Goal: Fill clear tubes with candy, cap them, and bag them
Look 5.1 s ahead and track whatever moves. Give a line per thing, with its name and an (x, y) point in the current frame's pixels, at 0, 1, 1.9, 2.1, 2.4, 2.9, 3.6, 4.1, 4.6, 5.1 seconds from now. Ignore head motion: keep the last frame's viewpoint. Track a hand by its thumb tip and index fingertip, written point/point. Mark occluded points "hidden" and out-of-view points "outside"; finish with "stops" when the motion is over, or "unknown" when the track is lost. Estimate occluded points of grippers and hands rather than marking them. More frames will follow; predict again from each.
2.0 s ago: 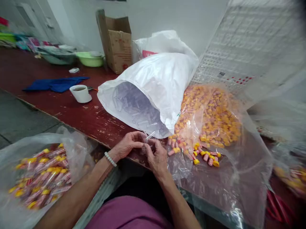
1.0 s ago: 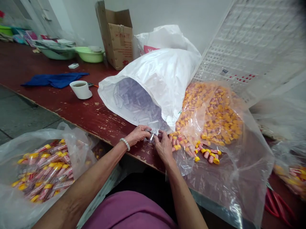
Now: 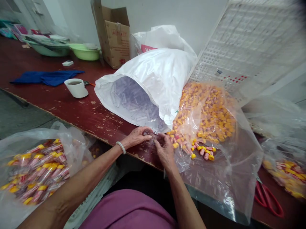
bunch of clear tubes: (152, 135) (151, 143) (165, 161) (164, 161) (161, 153) (165, 158) (169, 164) (164, 156) (167, 158) (169, 161)
pink candy with yellow cap: hidden hidden (171, 155) (168, 156) (165, 150) (170, 155) (175, 165) (169, 156) (173, 160) hidden
pink candy with yellow cap: hidden hidden hidden hidden hidden hidden (173, 158) (164, 149) (169, 154) hidden
pink candy with yellow cap: hidden hidden hidden hidden hidden hidden hidden hidden (205, 151) (173, 158)
left hand: (151, 137)/(153, 133) (162, 150)/(158, 142) (171, 167)/(169, 160) (172, 166)/(169, 159) (170, 159)/(165, 153) (173, 164)/(168, 157) (178, 175)/(176, 164) (173, 165)/(168, 160) (176, 169)/(173, 161) (178, 172)/(175, 165)
right hand: (156, 140)/(158, 134) (194, 153)/(194, 152) (159, 175)/(171, 154) (159, 172)/(166, 156) (202, 151)/(202, 147) (215, 154)/(214, 150) (168, 177)/(176, 155) (199, 151)/(199, 144) (203, 153)/(204, 148) (177, 166)/(179, 155)

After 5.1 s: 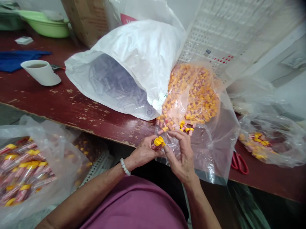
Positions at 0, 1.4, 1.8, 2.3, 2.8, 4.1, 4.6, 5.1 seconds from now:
bunch of clear tubes: (158, 144) (121, 145) outside hidden hidden hidden hidden hidden
left hand: (166, 153)/(164, 147) (133, 152)/(131, 147) (12, 142)/(6, 144) outside (135, 110)/(138, 106) (132, 108)/(131, 104) (118, 97)/(123, 97) (118, 102)/(123, 103)
right hand: (164, 147)/(166, 137) (122, 158)/(123, 136) (126, 152)/(128, 133) (125, 158)/(121, 145) (142, 161)/(138, 150) (156, 144)/(154, 137) (168, 146)/(167, 138) (187, 142)/(188, 136)

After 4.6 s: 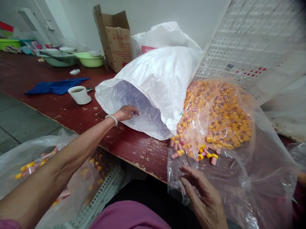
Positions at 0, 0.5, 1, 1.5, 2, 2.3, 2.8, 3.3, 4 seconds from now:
bunch of clear tubes: hidden hidden (148, 131) (167, 162) (174, 172) (165, 159) (171, 164) (171, 168) (165, 160)
pink candy with yellow cap: hidden hidden (210, 154) (188, 157) (176, 164) (168, 152) (179, 164) (176, 162) (173, 159)
pink candy with yellow cap: hidden hidden hidden hidden hidden hidden (197, 164) (173, 166) (165, 156)
left hand: (132, 115)/(137, 114) (133, 119)/(137, 120) (155, 135)/(156, 130) (176, 174)/(174, 167) (178, 179)/(176, 173) (173, 165)/(171, 159) (177, 174)/(178, 167) (179, 178)/(180, 173) (173, 170)/(170, 164)
right hand: (184, 180)/(182, 168) (210, 176)/(210, 167) (208, 155)/(208, 152) (187, 159)/(191, 156) (163, 179)/(175, 162) (209, 158)/(210, 152) (202, 170)/(197, 157) (187, 189)/(173, 167) (202, 162)/(203, 162)

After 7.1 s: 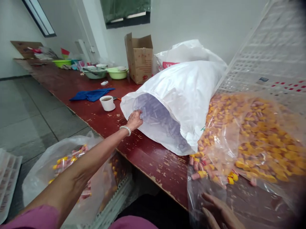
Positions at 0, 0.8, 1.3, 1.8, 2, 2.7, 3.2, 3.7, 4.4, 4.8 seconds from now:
bunch of clear tubes: hidden hidden hidden (145, 145) (144, 144) (152, 151) (158, 161) (170, 171) (188, 196) (183, 186)
pink candy with yellow cap: hidden hidden hidden hidden hidden hidden hidden hidden (196, 193) (188, 182)
left hand: (142, 119)/(142, 113) (155, 127)/(155, 121) (153, 146)/(154, 129) (147, 151)/(141, 131) (146, 152)/(139, 133) (155, 160)/(157, 146) (168, 162)/(162, 153) (182, 183)/(177, 171) (196, 211)/(190, 197) (194, 198)/(187, 189)

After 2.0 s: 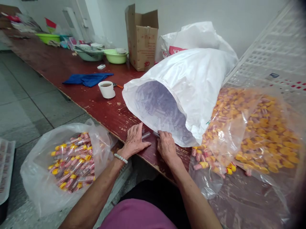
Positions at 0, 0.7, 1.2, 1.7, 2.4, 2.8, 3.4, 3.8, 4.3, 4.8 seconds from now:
bunch of clear tubes: (147, 135) (158, 142) (165, 153) (176, 162) (195, 186) (190, 177) (191, 175) (201, 186) (202, 192) (187, 175)
pink candy with yellow cap: hidden hidden hidden hidden (204, 184) (194, 173) (197, 175) (208, 191) (208, 195) (194, 177)
pink candy with yellow cap: hidden hidden hidden hidden hidden hidden (244, 180) (218, 179) (203, 186) (187, 168)
left hand: (149, 142)/(143, 124) (161, 152)/(163, 138) (175, 154)/(168, 145) (188, 174)/(183, 162) (203, 199)/(197, 187) (201, 187)/(193, 179) (202, 189)/(195, 178) (209, 204)/(206, 191) (209, 209)/(212, 196) (196, 191)/(191, 180)
right hand: (161, 139)/(158, 133) (162, 146)/(159, 135) (248, 178)/(239, 168) (238, 177)/(234, 174) (195, 205)/(208, 183) (219, 193)/(225, 180) (244, 181)/(238, 176) (219, 189)/(218, 184) (203, 207)/(204, 190) (233, 175)/(230, 171)

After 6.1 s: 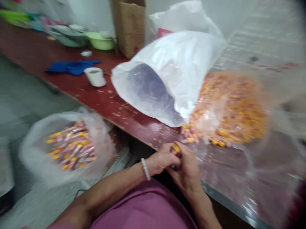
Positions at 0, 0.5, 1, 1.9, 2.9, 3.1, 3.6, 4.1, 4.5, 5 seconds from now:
bunch of clear tubes: (175, 153) (71, 123) hidden hidden hidden hidden hidden hidden hidden hidden
bunch of clear tubes: hidden hidden hidden hidden hidden (132, 105) (146, 118) (158, 119) (158, 121) (163, 125)
left hand: (181, 165)/(183, 155) (90, 126)/(82, 124) (69, 133)/(62, 129) (148, 109)/(153, 108) unknown
right hand: (169, 163)/(177, 145) (164, 152)/(172, 133) (174, 148)/(174, 139) (159, 108)/(155, 106) (145, 102)/(142, 103) (145, 103)/(142, 104) (149, 119)/(146, 113) (154, 117)/(158, 111) (150, 122)/(164, 110) (160, 131)/(174, 114)

